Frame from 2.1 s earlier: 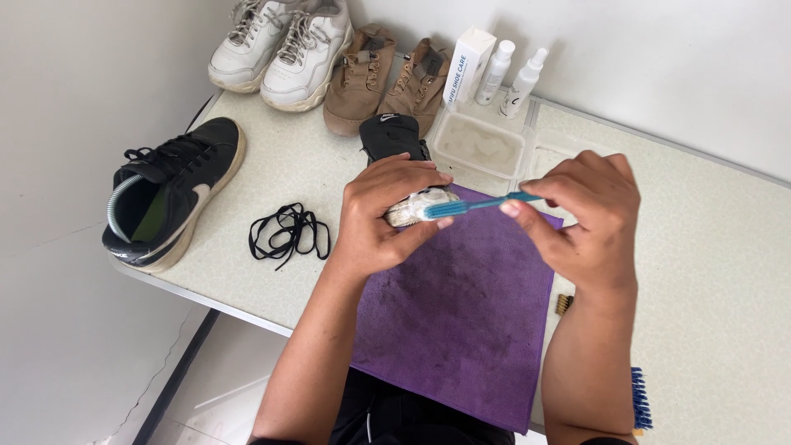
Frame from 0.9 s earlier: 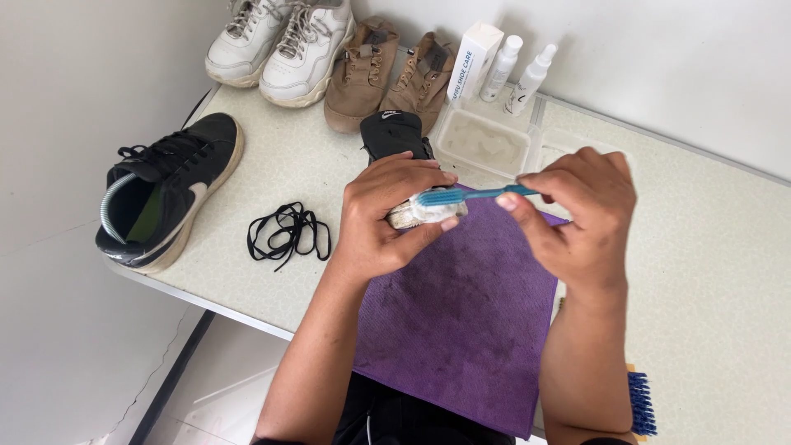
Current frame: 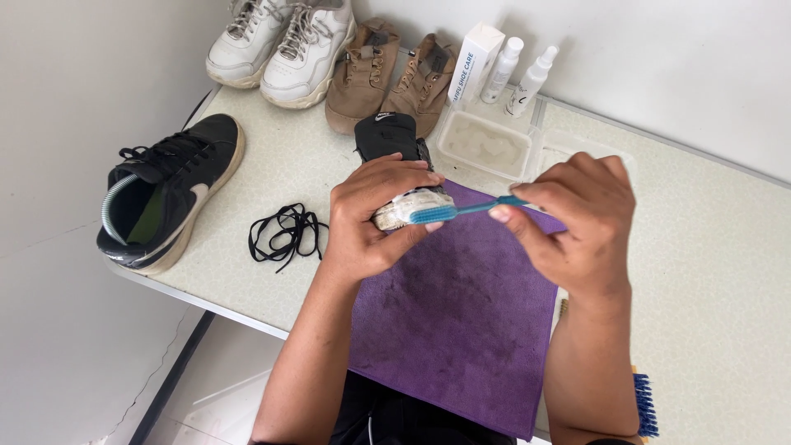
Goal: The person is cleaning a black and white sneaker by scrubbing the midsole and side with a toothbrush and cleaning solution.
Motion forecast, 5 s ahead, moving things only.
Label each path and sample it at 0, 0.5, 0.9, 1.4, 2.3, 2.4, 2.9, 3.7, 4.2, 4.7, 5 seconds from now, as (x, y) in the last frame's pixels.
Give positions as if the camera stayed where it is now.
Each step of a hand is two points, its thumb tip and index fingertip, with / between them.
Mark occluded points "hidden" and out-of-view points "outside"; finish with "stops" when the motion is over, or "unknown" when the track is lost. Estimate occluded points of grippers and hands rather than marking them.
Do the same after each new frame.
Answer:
unlaced black and white sneaker: (398, 173) (399, 175) (405, 176) (405, 177) (447, 197) (453, 194) (448, 190) (457, 186) (444, 180) (473, 184) (489, 181)
teal toothbrush: (477, 208) (472, 215) (489, 208) (490, 193) (530, 216) (512, 216) (518, 219) (539, 200) (503, 189) (511, 201) (516, 209)
left hand: (448, 222)/(440, 182) (446, 226)/(440, 187) (451, 233)/(446, 195) (447, 239)/(441, 197) (447, 286)/(436, 238) (443, 283)/(435, 231) (452, 263)/(448, 219) (478, 235)/(476, 176) (451, 206)/(434, 159) (469, 237)/(444, 192) (476, 249)/(456, 199)
right hand: (494, 195)/(511, 191) (492, 206)/(509, 199) (505, 209)/(519, 202) (508, 193)/(521, 189) (546, 215)/(557, 196) (533, 214)/(545, 196) (532, 214)/(545, 203) (548, 199)/(558, 201) (509, 192)/(519, 193) (516, 201)/(528, 197) (529, 214)/(550, 208)

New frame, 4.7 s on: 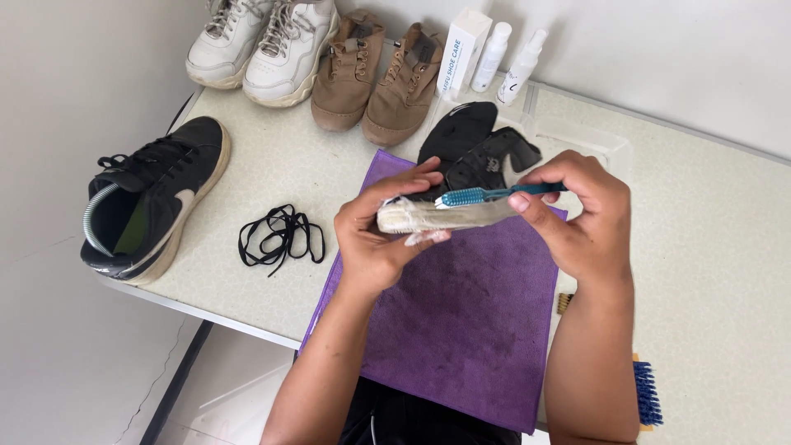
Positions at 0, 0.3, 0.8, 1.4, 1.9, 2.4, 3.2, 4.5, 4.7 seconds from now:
unlaced black and white sneaker: (460, 177) (475, 174) (461, 196) (412, 211) (414, 213) (413, 212) (412, 214) (433, 192) (427, 201)
teal toothbrush: (502, 193) (507, 201) (478, 201) (440, 174) (438, 178) (437, 178) (438, 182) (512, 191) (512, 196)
purple microfiber cloth: (439, 293) (439, 293) (439, 293) (439, 293) (441, 278) stops
left hand: (458, 232)/(430, 187) (464, 246)/(441, 195) (441, 236)/(424, 195) (378, 241)/(372, 206) (472, 346)/(474, 286) (457, 317)/(477, 287) (462, 337)/(468, 303) (401, 246)/(407, 230) (392, 252)/(405, 238)
right hand: (507, 192)/(519, 187) (520, 205)/(541, 198) (489, 201)/(509, 201) (451, 182)/(465, 184) (447, 183)/(462, 184) (445, 184)/(461, 186) (446, 185)/(463, 189) (518, 191)/(514, 192) (517, 197)/(514, 196)

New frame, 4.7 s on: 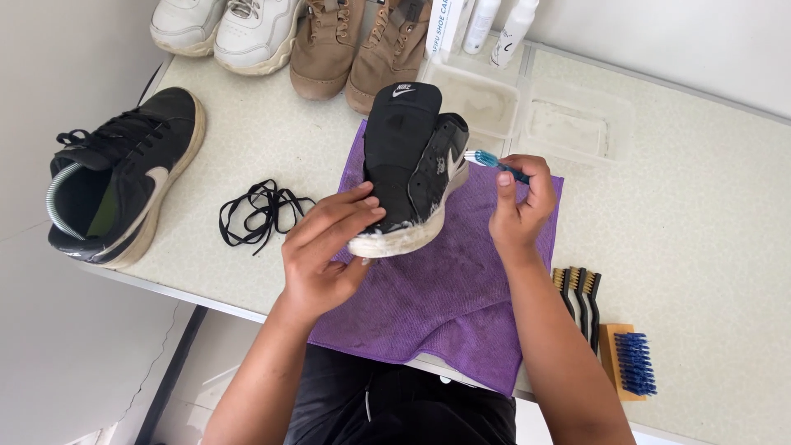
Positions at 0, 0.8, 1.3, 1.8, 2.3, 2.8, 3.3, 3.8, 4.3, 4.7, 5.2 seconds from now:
unlaced black and white sneaker: (408, 174) (402, 155) (406, 150) (414, 146) (408, 152) (410, 151) (420, 157) stops
teal toothbrush: (502, 167) (452, 207) (453, 203) (464, 205) (456, 212) (462, 212) (468, 224) (457, 226) (468, 216) (461, 223) (464, 223)
left hand: (373, 230)/(384, 215) (408, 232)/(377, 185) (436, 223)/(392, 163) (438, 219)/(391, 171) (424, 227)/(395, 180) (424, 226)/(398, 180) (431, 240)/(412, 192) (429, 245)/(412, 196) (429, 242)/(408, 193) stops
right hand: (507, 168)/(505, 168) (456, 206)/(460, 205) (462, 203)/(463, 200) (472, 203)/(472, 203) (466, 208)/(466, 206) (473, 207)/(476, 203) (480, 215)/(486, 205) stops

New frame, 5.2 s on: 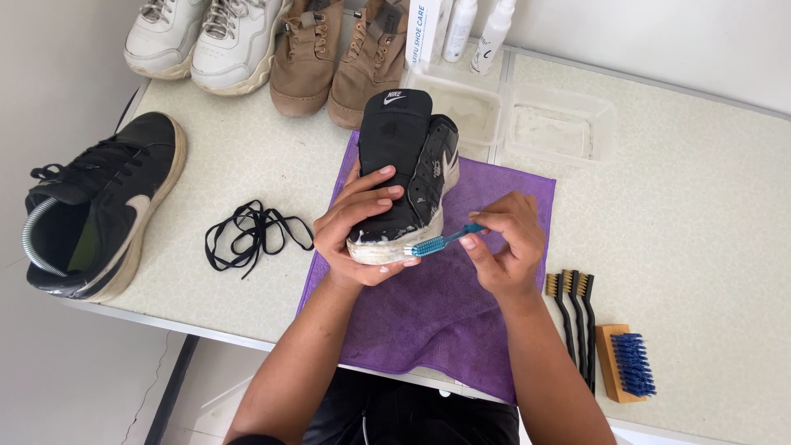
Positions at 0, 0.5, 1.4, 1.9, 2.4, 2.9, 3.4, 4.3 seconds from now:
unlaced black and white sneaker: (400, 179) (392, 181) (392, 180) (390, 177) (380, 174) stops
teal toothbrush: (451, 237) (439, 232) (464, 223) (453, 225) (460, 210) (444, 212) (442, 224) (449, 208)
left hand: (417, 260)/(390, 209) (410, 254)/(381, 202) (415, 259)/(392, 209) (408, 248)/(379, 198) (396, 243)/(366, 195) (394, 242)/(364, 195) (389, 244)/(362, 198) (387, 240)/(355, 194)
right hand: (464, 229)/(467, 220) (449, 229)/(451, 222) (471, 223)/(474, 216) (461, 219)/(458, 217) (463, 212)/(463, 210) (451, 214)/(450, 213) (448, 220)/(447, 217) (450, 213)/(450, 213)

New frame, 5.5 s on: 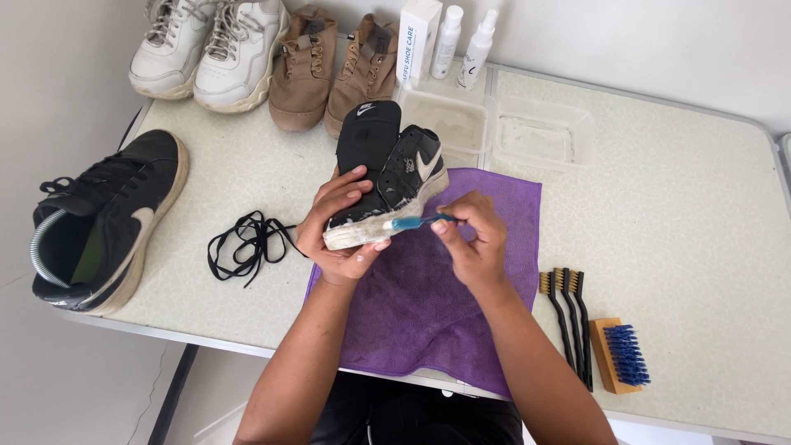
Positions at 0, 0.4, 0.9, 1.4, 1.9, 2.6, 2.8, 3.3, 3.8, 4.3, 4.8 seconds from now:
unlaced black and white sneaker: (383, 179) (384, 182) (381, 179) (376, 177) (372, 171) (366, 170) (369, 170) (366, 168) (375, 171) (370, 178) (362, 171)
teal toothbrush: (428, 220) (426, 226) (430, 220) (437, 208) (436, 203) (428, 206) (424, 207) (417, 206) (413, 224) (428, 249) (452, 231)
left hand: (392, 238)/(360, 197) (395, 241)/(364, 200) (392, 238)/(361, 197) (379, 233)/(349, 193) (370, 222)/(339, 187) (360, 220)/(331, 187) (363, 221)/(331, 187) (354, 217)/(325, 186) (376, 228)/(343, 191) (396, 259)/(378, 215) (401, 259)/(403, 208)
right hand: (435, 218)/(437, 217) (435, 221)/(436, 220) (436, 217)/(435, 216) (440, 212)/(441, 216) (434, 209)/(436, 213) (429, 211)/(430, 217) (426, 212)/(426, 220) (418, 213)/(420, 219) (419, 222)/(419, 223) (444, 240)/(442, 229) (462, 227)/(460, 215)

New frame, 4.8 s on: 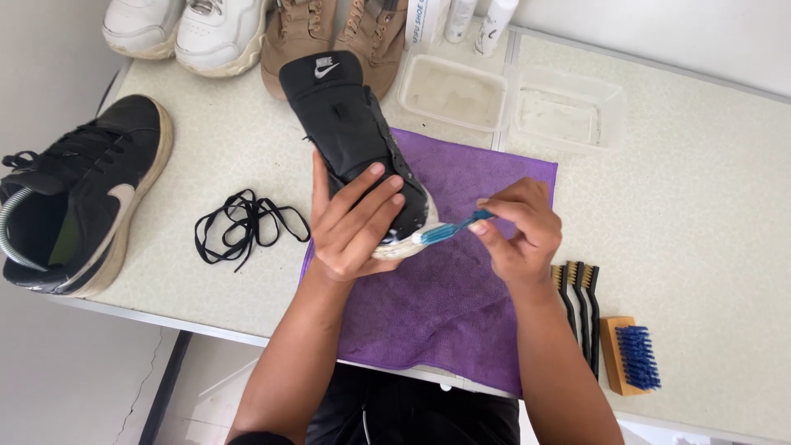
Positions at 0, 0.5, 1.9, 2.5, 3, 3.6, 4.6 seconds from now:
teal toothbrush: (461, 226) (475, 235) (475, 231) (458, 239) (475, 218) (465, 231) (462, 208)
left hand: (401, 263)/(406, 202) (416, 253)/(424, 203) (421, 245)/(422, 203) (417, 247)/(418, 202) (414, 249)/(412, 202) (411, 255)/(410, 199) (410, 242)/(403, 199)
right hand: (472, 224)/(471, 209) (492, 230)/(498, 213) (488, 227)/(491, 211) (475, 231)/(474, 215) (484, 216)/(483, 206) (475, 228)/(476, 212) (474, 210)/(472, 199)

